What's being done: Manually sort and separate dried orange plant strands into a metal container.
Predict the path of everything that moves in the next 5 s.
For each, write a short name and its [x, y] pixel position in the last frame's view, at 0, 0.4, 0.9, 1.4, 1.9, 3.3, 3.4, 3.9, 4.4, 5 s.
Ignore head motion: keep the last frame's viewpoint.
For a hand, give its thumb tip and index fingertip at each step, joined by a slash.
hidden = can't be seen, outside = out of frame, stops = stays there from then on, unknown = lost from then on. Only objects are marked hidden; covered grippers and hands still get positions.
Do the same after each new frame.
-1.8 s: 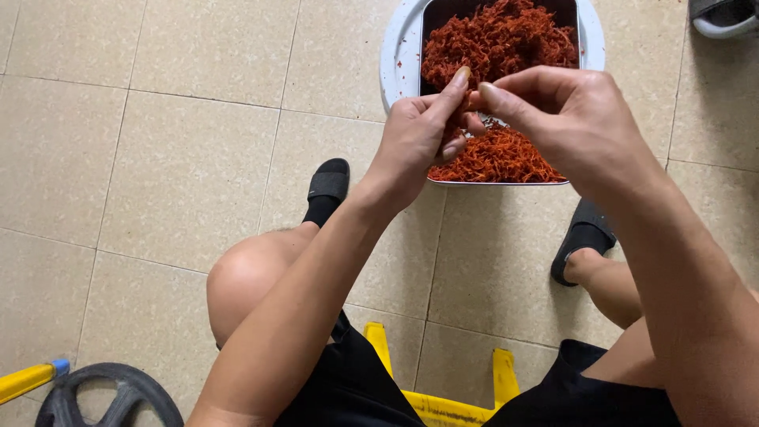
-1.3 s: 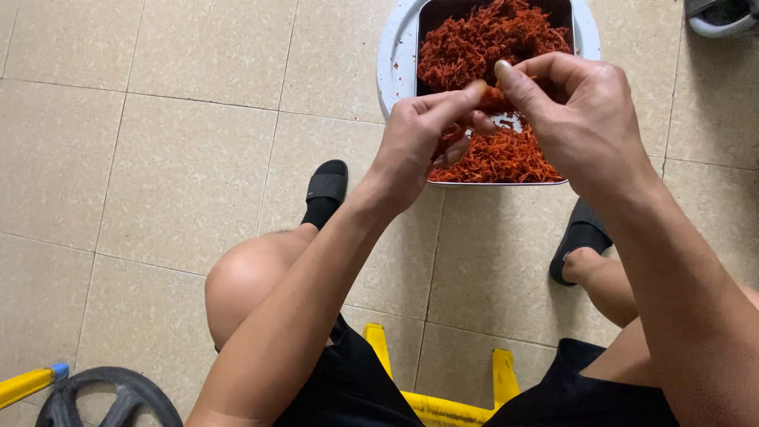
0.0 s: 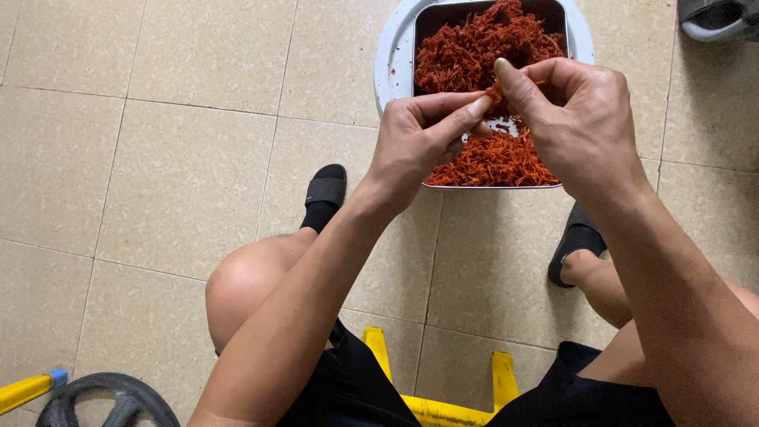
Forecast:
small clump of dried orange strands: [495, 97] [481, 88] [484, 99] [480, 105] [481, 94] [480, 95] [480, 100] [475, 95] [479, 103] [476, 92]
left hand: [478, 106]/[488, 95] [462, 97]/[472, 85] [474, 105]/[490, 111] [470, 108]/[480, 97] [467, 101]/[476, 90] [459, 101]/[469, 97] [459, 102]/[472, 99] [454, 95]/[468, 98] [470, 100]/[477, 91] [460, 95]/[465, 91]
right hand: [503, 72]/[502, 92] [512, 87]/[509, 73] [492, 90]/[489, 96] [488, 96]/[485, 110] [494, 97]/[494, 88] [501, 82]/[493, 79] [494, 88]/[493, 98] [505, 67]/[489, 78] [488, 91]/[488, 103] [502, 78]/[494, 93]

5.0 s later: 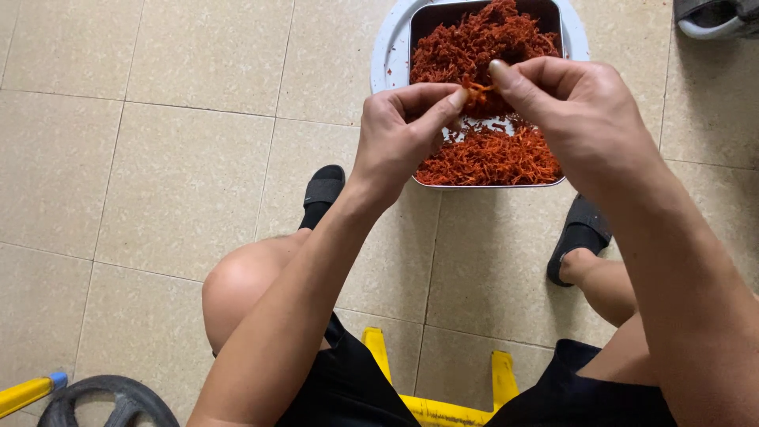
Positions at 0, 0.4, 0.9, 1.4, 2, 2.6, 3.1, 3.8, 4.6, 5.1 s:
small clump of dried orange strands: [476, 94] [475, 95] [457, 89] [475, 98] [469, 97] [466, 91] [476, 88] [475, 95] [480, 89] [483, 101]
left hand: [459, 97]/[464, 92] [457, 98]/[464, 93] [436, 87]/[446, 84] [465, 100]/[471, 94] [454, 93]/[460, 88] [450, 90]/[457, 85] [463, 98]/[471, 87] [459, 102]/[468, 98] [464, 100]/[475, 87] [472, 106]/[479, 100]
right hand: [501, 79]/[494, 95] [499, 72]/[487, 84] [508, 76]/[503, 83] [487, 94]/[488, 98] [485, 93]/[485, 113] [514, 76]/[510, 81] [492, 90]/[486, 100] [523, 65]/[510, 77] [511, 89]/[499, 73] [502, 85]/[502, 92]

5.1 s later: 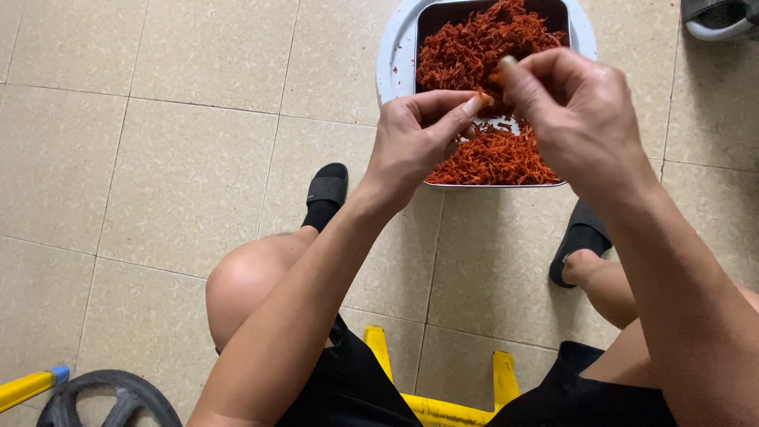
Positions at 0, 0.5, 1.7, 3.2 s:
small clump of dried orange strands: [485, 100] [485, 94] [484, 108] [478, 86]
left hand: [474, 105]/[481, 99] [475, 104]/[483, 95] [474, 114]/[482, 102] [461, 93]/[468, 81]
right hand: [504, 83]/[505, 90] [496, 84]/[491, 90] [491, 100]/[492, 104] [513, 68]/[494, 84]

